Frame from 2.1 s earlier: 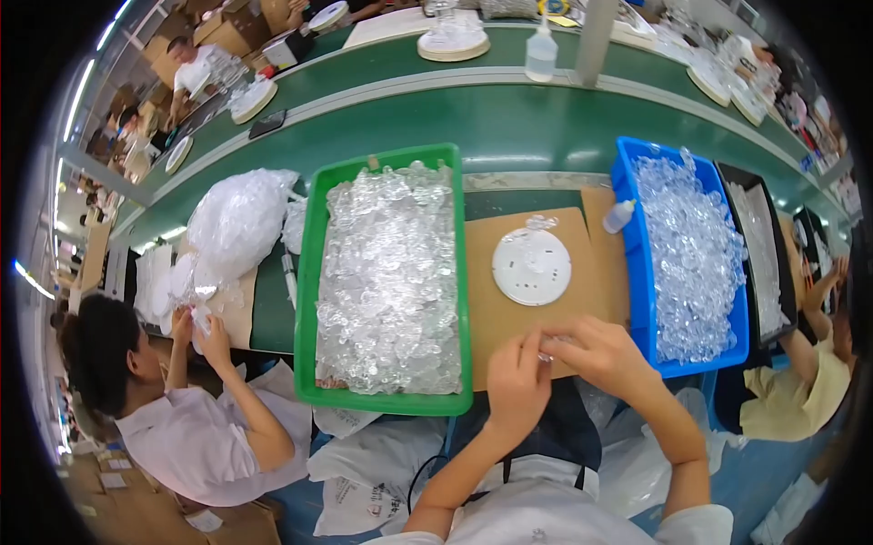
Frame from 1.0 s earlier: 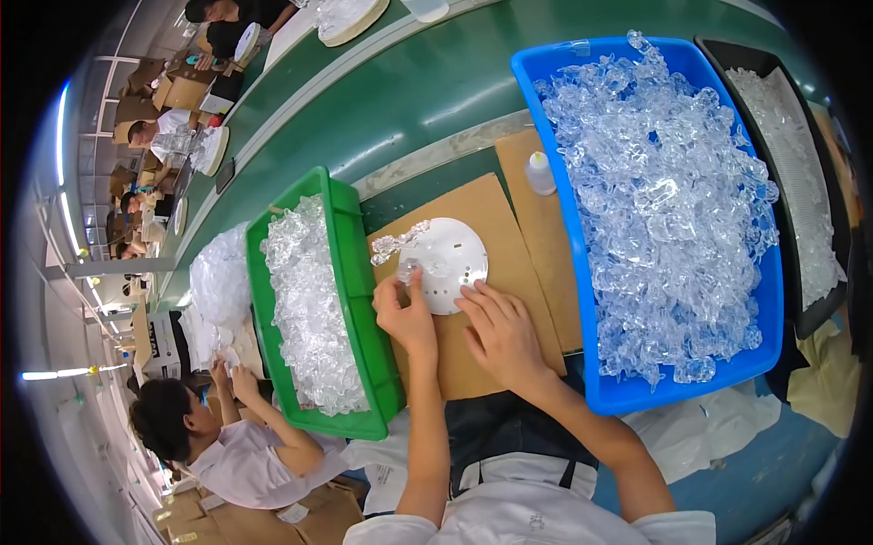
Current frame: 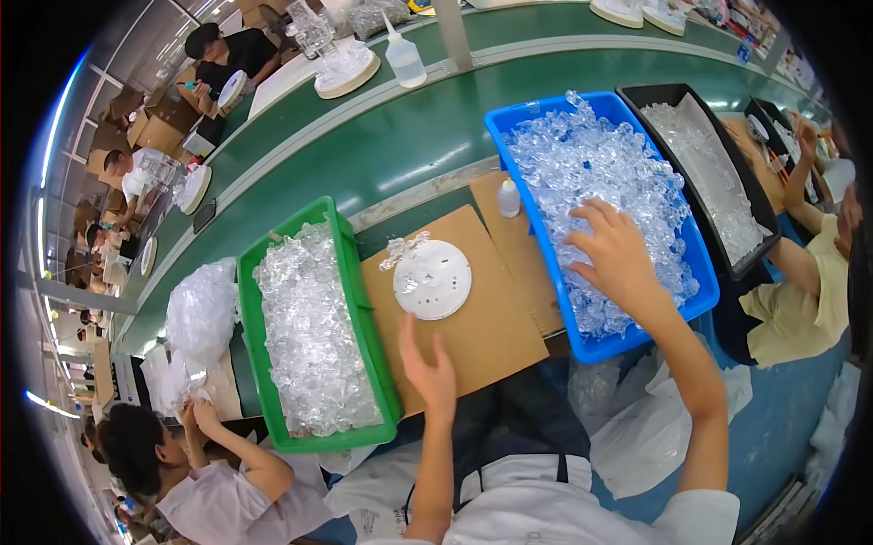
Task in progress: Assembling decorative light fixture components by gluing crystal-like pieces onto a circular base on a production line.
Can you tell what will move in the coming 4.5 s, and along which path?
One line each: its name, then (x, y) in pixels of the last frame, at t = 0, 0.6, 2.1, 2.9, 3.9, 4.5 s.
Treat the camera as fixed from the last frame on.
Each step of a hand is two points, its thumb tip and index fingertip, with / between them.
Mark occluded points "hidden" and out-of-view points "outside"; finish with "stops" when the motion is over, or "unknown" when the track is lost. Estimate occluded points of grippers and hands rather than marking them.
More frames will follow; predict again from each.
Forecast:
clear crystal piece: hidden (458, 376) (438, 285) hidden hidden hidden
small glue bottle with yellow tip: (509, 198) (509, 198) (509, 198) (484, 199) (512, 325) (507, 326)
left hand: (435, 337)/(408, 318) (434, 350)/(462, 332) (436, 328)/(410, 304) (460, 336)/(449, 311) (460, 336)/(451, 303) (463, 330)/(455, 297)
right hand: (580, 262)/(574, 241) (477, 355)/(467, 321) (477, 262)/(503, 236) (489, 219)/(499, 198) (506, 344)/(521, 312) (504, 341)/(516, 321)

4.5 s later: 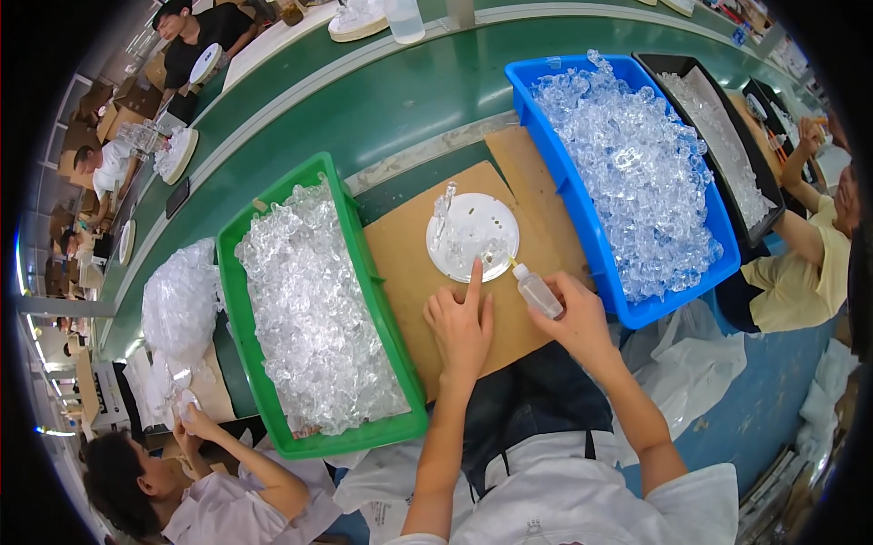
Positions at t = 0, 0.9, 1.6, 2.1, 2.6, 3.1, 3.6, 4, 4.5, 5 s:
white round base with crystal cross: (472, 237) (473, 238) (486, 237) (486, 238) (489, 231) (491, 230) (489, 230) (491, 229) (488, 230) (477, 246)
small glue bottle with yellow tip: (537, 292) (520, 314) (520, 315) (518, 310) (522, 311) (523, 309) (529, 310) (535, 304) (538, 292) (529, 305)
left hand: (487, 298)/(480, 261) (478, 300)/(478, 260) (486, 311)/(476, 278) (468, 311)/(470, 277) (483, 313)/(488, 278) (466, 300)/(471, 258) (470, 301)/(484, 260) (470, 300)/(479, 262) (477, 292)/(477, 264) (465, 283)/(448, 274)
right hand: (535, 308)/(547, 286) (517, 329)/(531, 308) (519, 332)/(530, 307) (516, 324)/(530, 306) (520, 324)/(534, 305) (523, 321)/(538, 302) (527, 323)/(543, 305) (536, 317)/(548, 300) (542, 303)/(553, 288) (530, 322)/(537, 299)

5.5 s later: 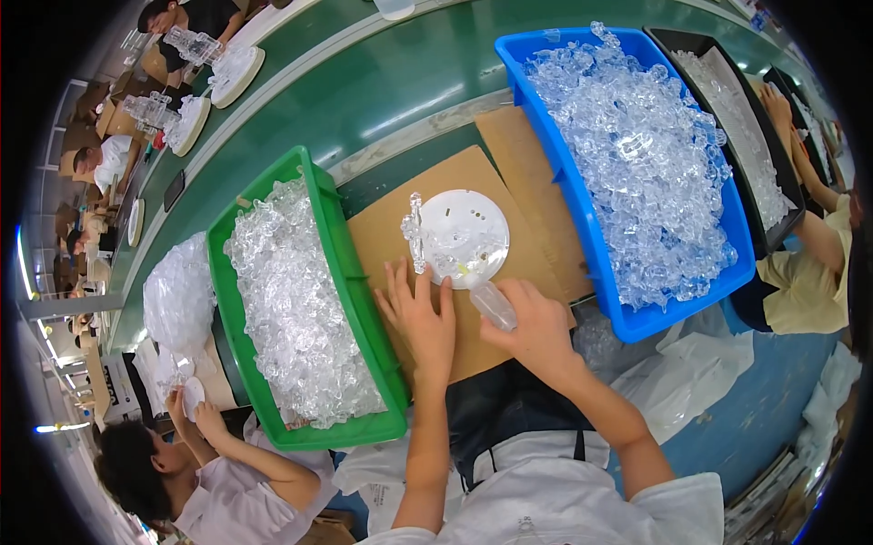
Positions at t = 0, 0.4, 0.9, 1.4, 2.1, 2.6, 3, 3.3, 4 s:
white round base with crystal cross: (460, 238) (460, 239) (461, 238) (449, 245) (383, 140) (338, 62) stops
small glue bottle with yellow tip: (491, 302) (489, 284) (494, 292) (502, 288) (528, 191) stops
left hand: (446, 282)/(428, 268) (445, 282)/(428, 266) (440, 286)/(431, 268) (436, 318)/(412, 283) (369, 106)/(358, 100) (347, 100)/(329, 68) (329, 382)/(299, 362) (324, 374)/(288, 358) (337, 378)/(301, 366)
right hand: (491, 318)/(502, 293) (489, 300)/(503, 271) (496, 310)/(510, 284) (501, 295)/(514, 266) (523, 256)/(554, 206) (516, 341)/(521, 312) (465, 383)/(453, 357) outside/(282, 525) (543, 231)/(577, 187)

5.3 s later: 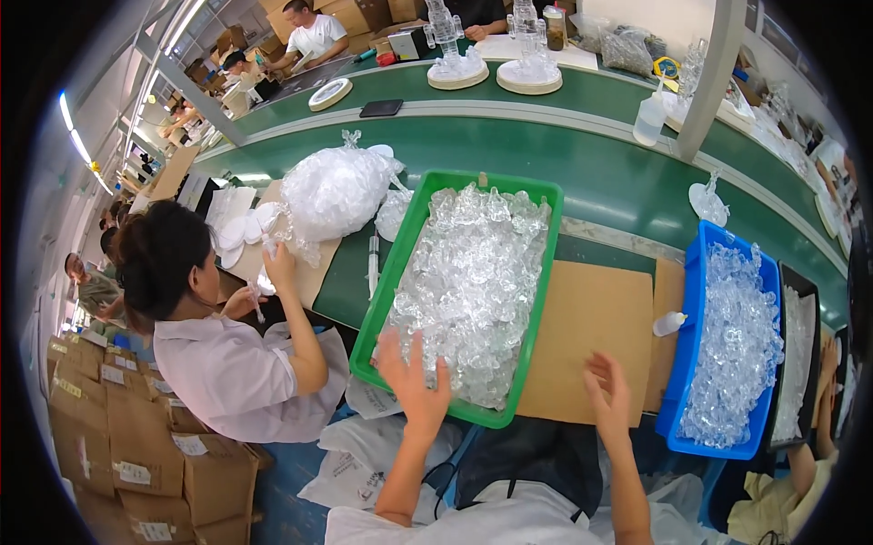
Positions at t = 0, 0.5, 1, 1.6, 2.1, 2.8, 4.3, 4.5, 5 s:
white round base with crystal cross: (378, 155) (378, 155) (378, 155) (378, 155) (378, 155) (423, 154) (608, 320) stops
clear crystal piece: hidden hidden hidden hidden hidden hidden (496, 262) (591, 403) (633, 358)
left hand: (441, 361)/(414, 333) (387, 375)/(350, 346) (421, 393)/(389, 369) (414, 390)/(379, 376) (393, 322)/(356, 292) (422, 135)/(409, 133) (512, 284)/(512, 267) (577, 409)/(577, 384) (588, 355)/(568, 327)
right hand: (583, 379)/(596, 352) (495, 378)/(527, 341) (561, 387)/(587, 351) (628, 355)/(669, 337) (641, 419)/(669, 393) (682, 422)/(698, 415) (653, 424)/(670, 404) (580, 425)/(576, 402) (621, 360)/(624, 354)

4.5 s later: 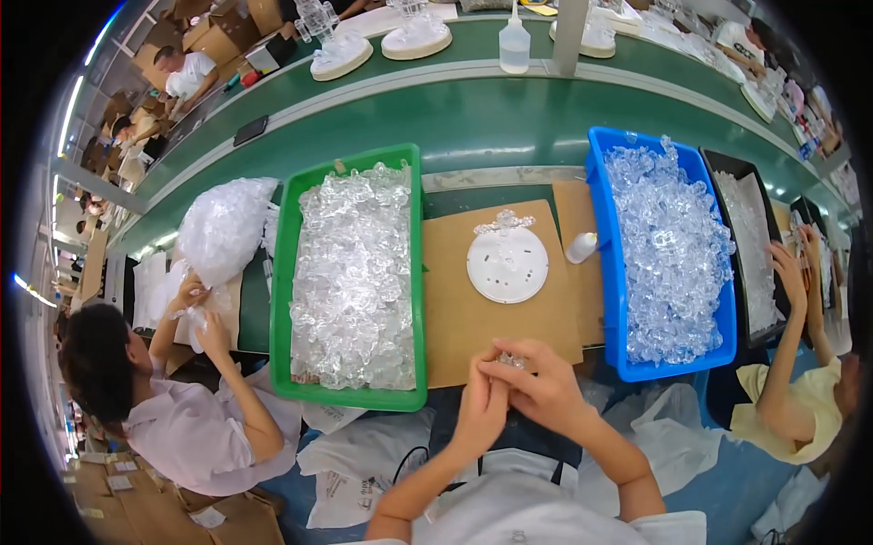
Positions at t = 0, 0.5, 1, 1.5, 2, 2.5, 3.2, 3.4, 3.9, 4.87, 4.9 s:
white round base with crystal cross: (507, 263) (507, 263) (524, 289) (525, 293) (531, 293) (520, 292) (510, 276) stops
clear crystal piece: (510, 361) (549, 298) (549, 303) (547, 314) (550, 314) (536, 310) (489, 277) (486, 279) (486, 279) hidden hidden
clear crystal piece: hidden hidden hidden hidden hidden hidden hidden hidden (643, 307) (517, 295) (516, 295)
left hand: (501, 370)/(495, 343) (503, 307)/(474, 284) (517, 302)/(495, 285) (525, 337)/(523, 314) (523, 341)/(522, 312) (516, 334)/(520, 319) (500, 353)/(495, 352) (497, 365)/(495, 362) (530, 367)/(533, 341) (496, 339)/(489, 306) (497, 339)/(491, 306)
right hand: (510, 385)/(491, 365) (537, 302)/(540, 296) (560, 295)/(556, 295) (542, 329)/(551, 300) (545, 327)/(563, 301) (530, 318)/(546, 296) (479, 293)/(487, 268) (520, 310)/(529, 280) (626, 315)/(640, 293) (515, 290)/(527, 293) (517, 290)/(529, 293)

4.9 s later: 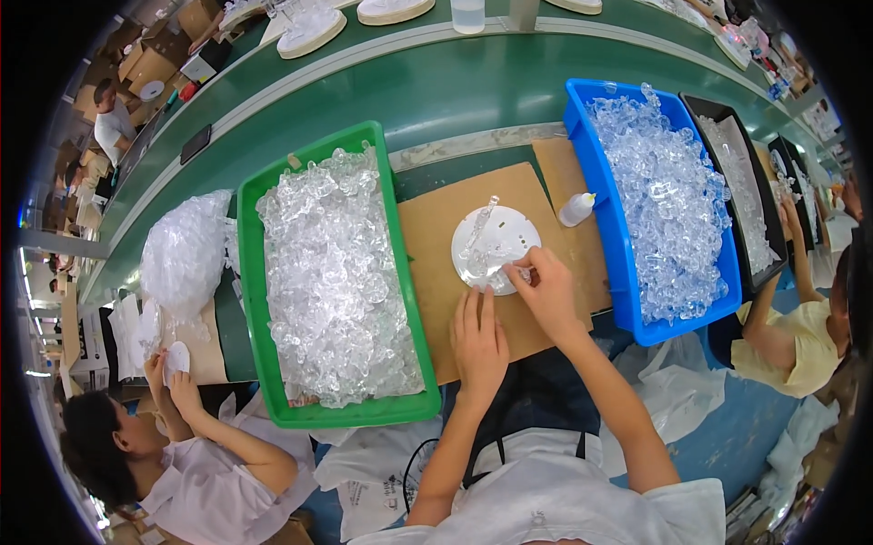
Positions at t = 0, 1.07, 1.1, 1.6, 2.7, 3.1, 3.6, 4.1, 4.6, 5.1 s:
small glue bottle with yellow tip: (576, 208) (578, 228) (577, 240) (564, 305) (551, 323) (567, 317) (551, 318) (552, 327) (547, 326) (545, 323)
white round base with crystal cross: (496, 249) (504, 247) (503, 248) hidden (510, 246) (522, 240) stops
left hand: (496, 320)/(485, 286) (518, 312)/(504, 276) (520, 312)/(506, 276) unknown
right hand: (510, 265)/(523, 266) (566, 234)/(590, 221) (566, 250)/(590, 235) (554, 312)/(570, 299) (539, 330)/(557, 320) (555, 322)/(572, 313) (543, 322)/(558, 314) (543, 330)/(560, 323) (539, 333)/(555, 323) (536, 328)/(552, 318)

